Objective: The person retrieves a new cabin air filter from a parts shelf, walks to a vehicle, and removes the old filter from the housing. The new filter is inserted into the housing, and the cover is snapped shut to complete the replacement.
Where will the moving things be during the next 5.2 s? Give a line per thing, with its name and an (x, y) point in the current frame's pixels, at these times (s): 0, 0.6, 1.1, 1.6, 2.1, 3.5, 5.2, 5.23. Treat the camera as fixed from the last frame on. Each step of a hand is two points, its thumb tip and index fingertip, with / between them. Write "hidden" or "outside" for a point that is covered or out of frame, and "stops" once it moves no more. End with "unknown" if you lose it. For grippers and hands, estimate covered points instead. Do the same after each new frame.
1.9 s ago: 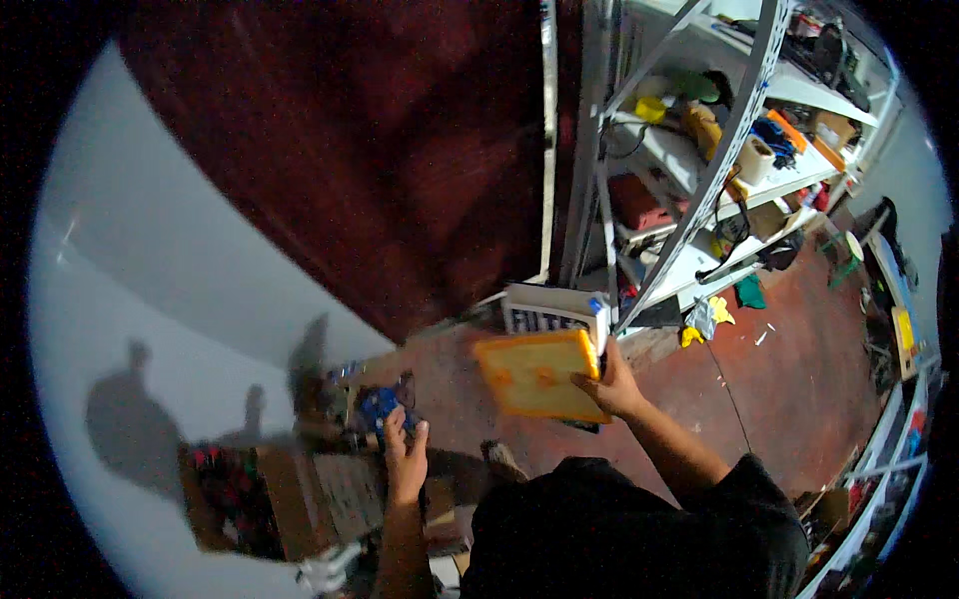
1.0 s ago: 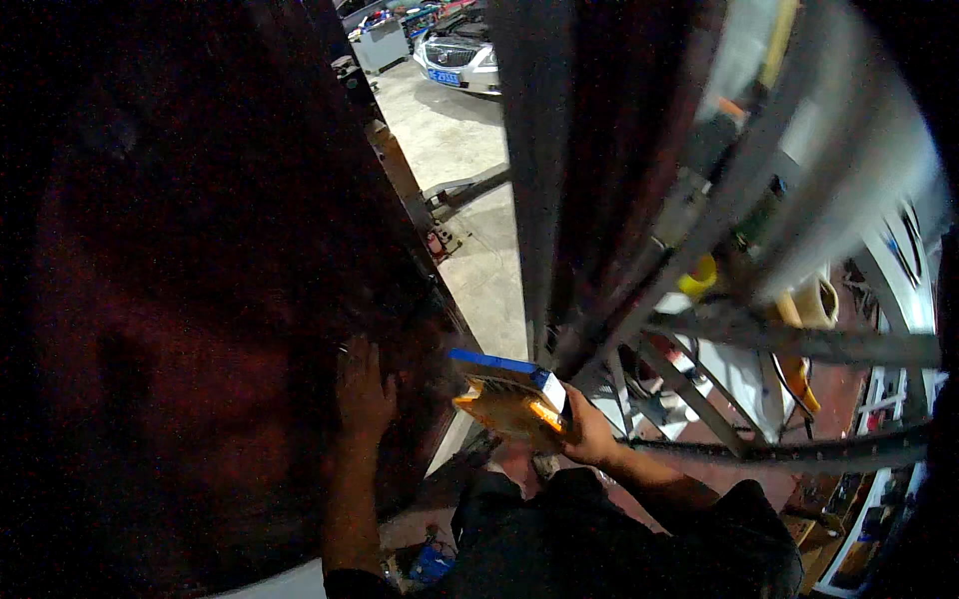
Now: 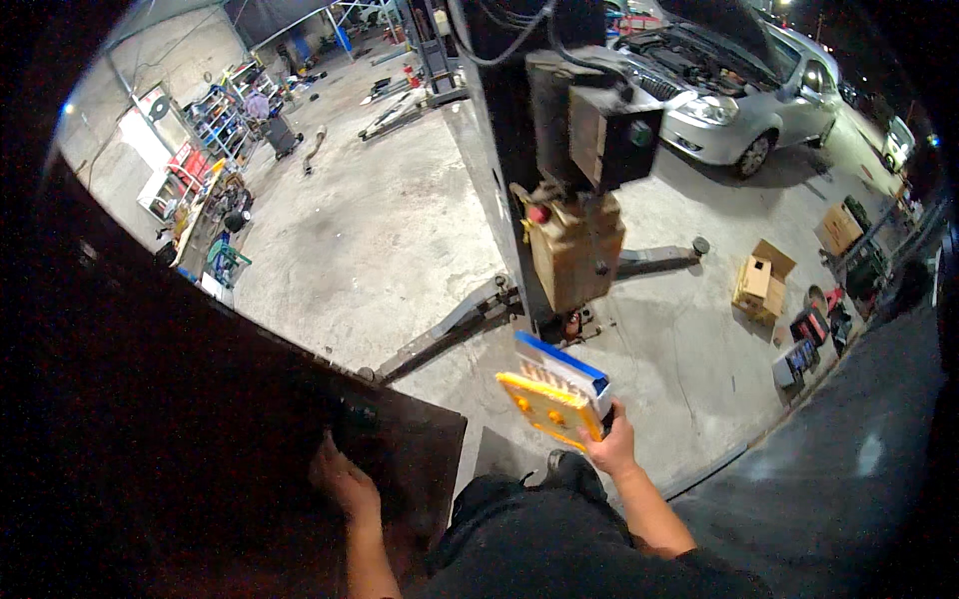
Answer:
yellow pleated air filter: (550, 410) (382, 255) (335, 235) (308, 183) (283, 161) (300, 97) (347, 61) (349, 62)
blue and white FILTER box: (566, 373) (444, 233) (375, 237) (372, 202) (453, 195) (393, 153) (388, 95) (390, 94)
clear plastic wrapper: (550, 410) (382, 255) (335, 235) (308, 183) (283, 161) (300, 97) (347, 61) (349, 62)
dark red door: (225, 442) (224, 367) hidden hidden hidden hidden hidden hidden
left hand: (343, 456)/(328, 433) (355, 387)/(345, 366) (312, 273)/(307, 282) (284, 197)/(287, 200) (282, 162)/(280, 165) (295, 97)/(294, 98) (348, 59)/(346, 61) (349, 59)/(347, 61)
right hand: (580, 431)/(606, 398) (416, 238)/(428, 231) (356, 200)/(361, 206) (345, 143)/(349, 148) (407, 161)/(419, 154) (371, 122)/(377, 120) (372, 75)/(373, 81) (372, 74)/(372, 80)

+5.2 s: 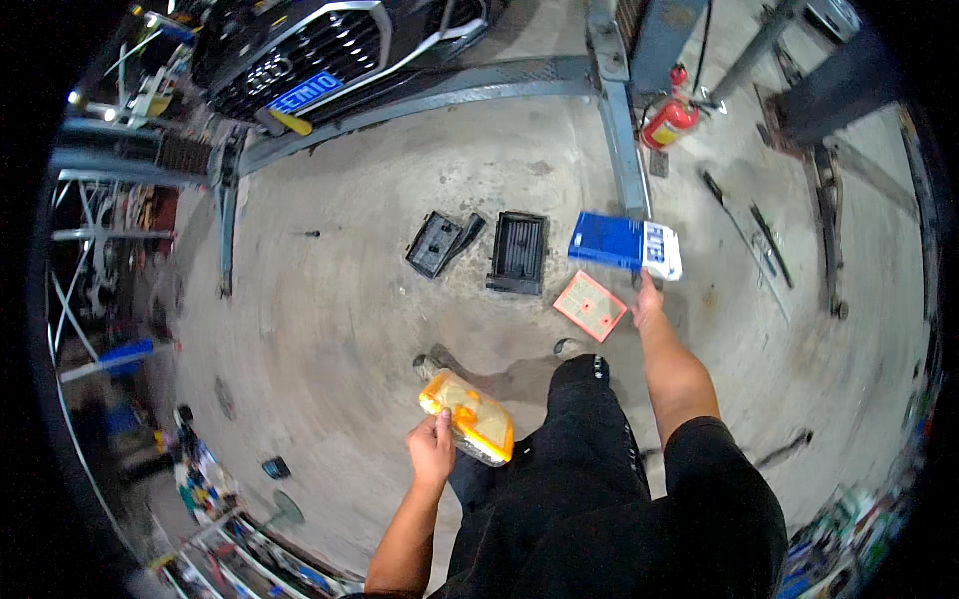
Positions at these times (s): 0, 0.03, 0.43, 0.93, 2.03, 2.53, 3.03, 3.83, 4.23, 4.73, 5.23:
yellow pleated air filter: (469, 418) (467, 407) (444, 325) (468, 304) (490, 343) (489, 306) (502, 317) (497, 315) (486, 306) (492, 296) (468, 303)
blue and white FILTER box: (625, 244) (629, 237) (587, 212) stops
clear plastic wrapper: (469, 418) (467, 406) (441, 319) (469, 304) (492, 342) (488, 309) (502, 317) (497, 315) (495, 302) (499, 284) (594, 236)
left hand: (447, 409)/(449, 425) (442, 403)/(443, 419) (443, 326)/(442, 337) (466, 305)/(455, 305) (471, 340)/(466, 334) (463, 317)/(466, 313) (465, 313)/(466, 304) (467, 314)/(467, 308) (454, 301)/(459, 297) (463, 309)/(465, 304) (450, 303)/(447, 298)
right hand: (641, 269)/(643, 276) (631, 270)/(636, 276) (443, 344)/(448, 325) (466, 308)/(469, 301) (488, 338)/(494, 334) (495, 312)/(497, 311) (478, 325)/(479, 323) (536, 277)/(527, 282) (536, 280)/(532, 282) (544, 276)/(542, 278) (627, 261)/(623, 261)

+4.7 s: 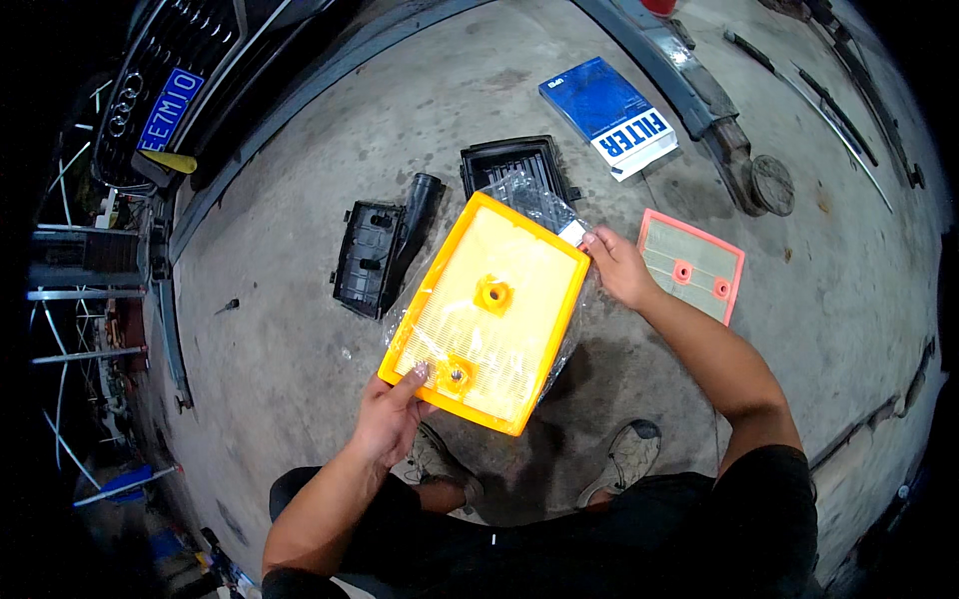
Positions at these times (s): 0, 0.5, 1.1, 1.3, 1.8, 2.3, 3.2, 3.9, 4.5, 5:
yellow pleated air filter: (485, 313) (434, 347) (450, 304) (492, 243) (528, 197) (517, 203) (441, 251) (458, 276) (436, 266) (418, 254)
clear plastic wrapper: (498, 288) (641, 148) (603, 144) stops
black plastic filter housing tray: (514, 168) (514, 168) (514, 168) (514, 168) (514, 168) (514, 168) (455, 285) (474, 329) (454, 311) (428, 295)
left hand: (421, 365)/(428, 352) (385, 360)/(387, 350) (409, 364)/(413, 343) (432, 380)/(420, 350) (436, 381)/(423, 347) (467, 283)/(446, 269) (383, 324)/(380, 293) (351, 327)/(399, 319) (404, 376)/(384, 322) (402, 363)/(379, 317)
right hand: (586, 238)/(581, 248) (718, 167)/(708, 173) (507, 293)/(517, 275) (529, 242)/(540, 206) (555, 200)/(565, 170) (548, 211)/(569, 185) (516, 254)/(519, 196) (511, 220)/(516, 188) (514, 263)/(532, 190) (518, 285)/(537, 208)

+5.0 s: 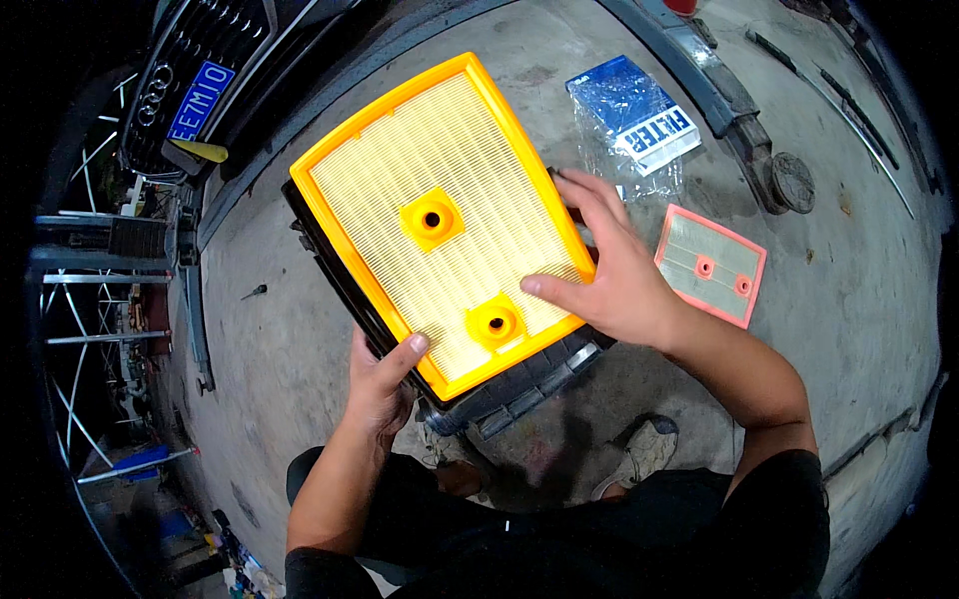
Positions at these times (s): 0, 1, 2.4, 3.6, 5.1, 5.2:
yellow pleated air filter: (447, 232) (500, 173) (484, 239) (474, 243) (462, 251) (456, 253)
black plastic filter housing tray: (456, 267) (465, 318) (490, 291) (467, 282) (475, 281) (474, 278)
left hand: (427, 335)/(407, 294) (396, 307)/(407, 291) (430, 314)/(429, 288) (431, 336)/(419, 299) (383, 320)/(417, 300) (396, 324)/(415, 297)
right hand: (541, 263)/(561, 192) (640, 150)/(621, 128) (572, 230)/(565, 211) (548, 227)/(563, 187) (527, 264)/(550, 193) (527, 268)/(553, 192)

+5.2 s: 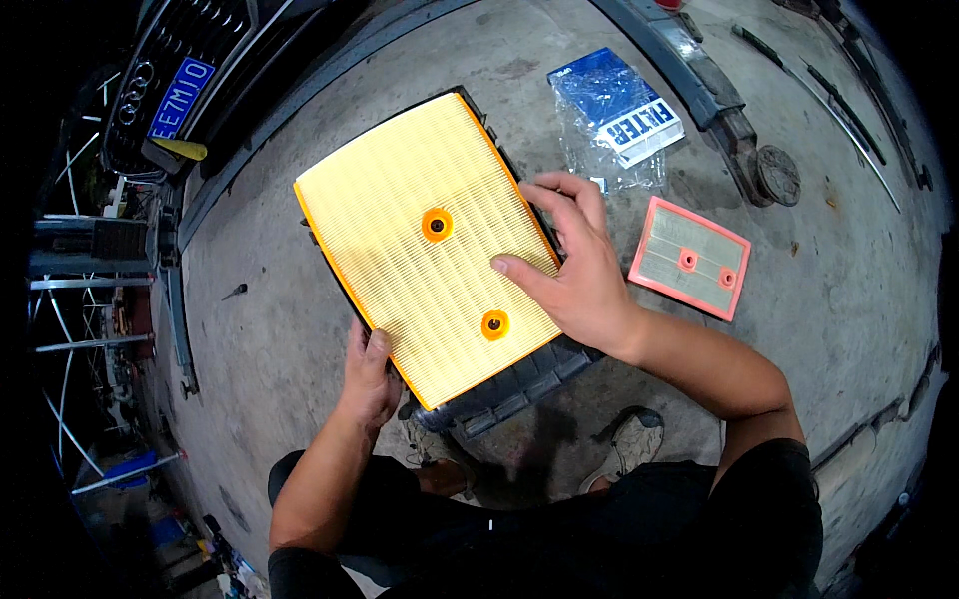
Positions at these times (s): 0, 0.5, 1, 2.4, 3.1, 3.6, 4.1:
yellow pleated air filter: (432, 249) (452, 262) (467, 293) (476, 331) (482, 302) (460, 286) (429, 271)
black plastic filter housing tray: (450, 274) (461, 277) (468, 297) (476, 327) (485, 306) (469, 300) (456, 295)
left hand: (372, 323)/(393, 295) (404, 335)/(404, 299) (425, 338)/(420, 306) (392, 307)/(398, 272) (419, 324)/(423, 294) (390, 295)/(409, 287) (352, 271)/(384, 274)
right hand: (504, 263)/(529, 185) (512, 224)/(520, 203) (526, 237)/(527, 209) (511, 247)/(515, 231) (521, 197)/(510, 201) (521, 258)/(518, 248) (511, 292)/(497, 273)

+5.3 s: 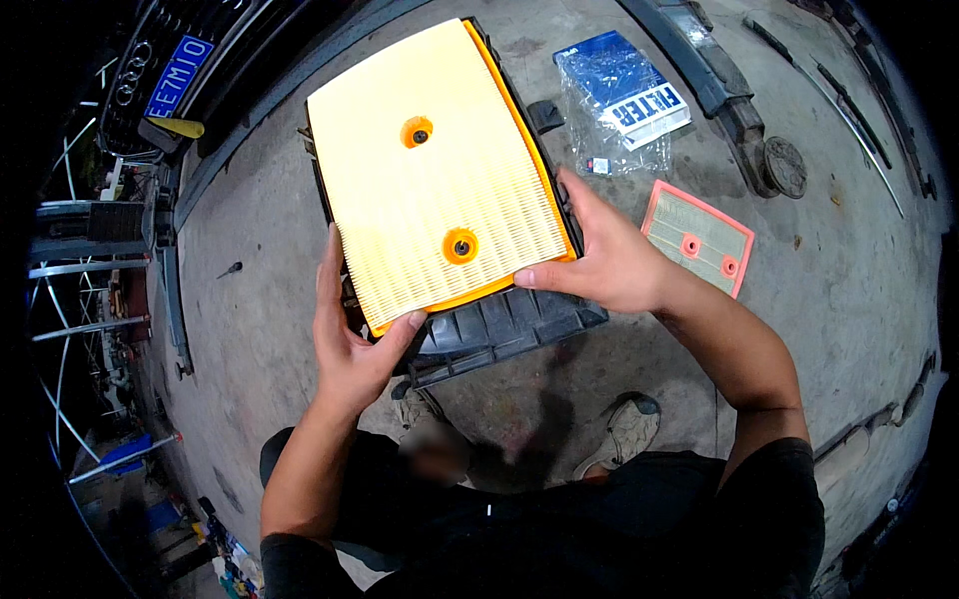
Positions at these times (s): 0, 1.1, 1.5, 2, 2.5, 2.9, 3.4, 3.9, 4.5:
yellow pleated air filter: (435, 177) (451, 138) (468, 148) (473, 139) (470, 127) (462, 132) (468, 143) (453, 170) (436, 199)
black plastic filter housing tray: (450, 210) (453, 166) (470, 175) (472, 163) (472, 145) (477, 147) (469, 157) (455, 183) (444, 212)
left hand: (417, 310)/(336, 225) (404, 303)/(399, 256) (399, 315)/(396, 257) (403, 318)/(404, 269) (399, 303)/(390, 263) (375, 294)/(357, 250) (388, 281)/(385, 264) (379, 280)/(375, 277) (367, 278)/(365, 286)
right hand: (521, 279)/(525, 182) (558, 256)/(542, 188) (588, 191)/(556, 172) (606, 208)/(571, 167) (618, 235)/(592, 170) (611, 219)/(584, 174) (610, 221)/(584, 177) (586, 223)/(572, 190) (559, 240)/(562, 230)

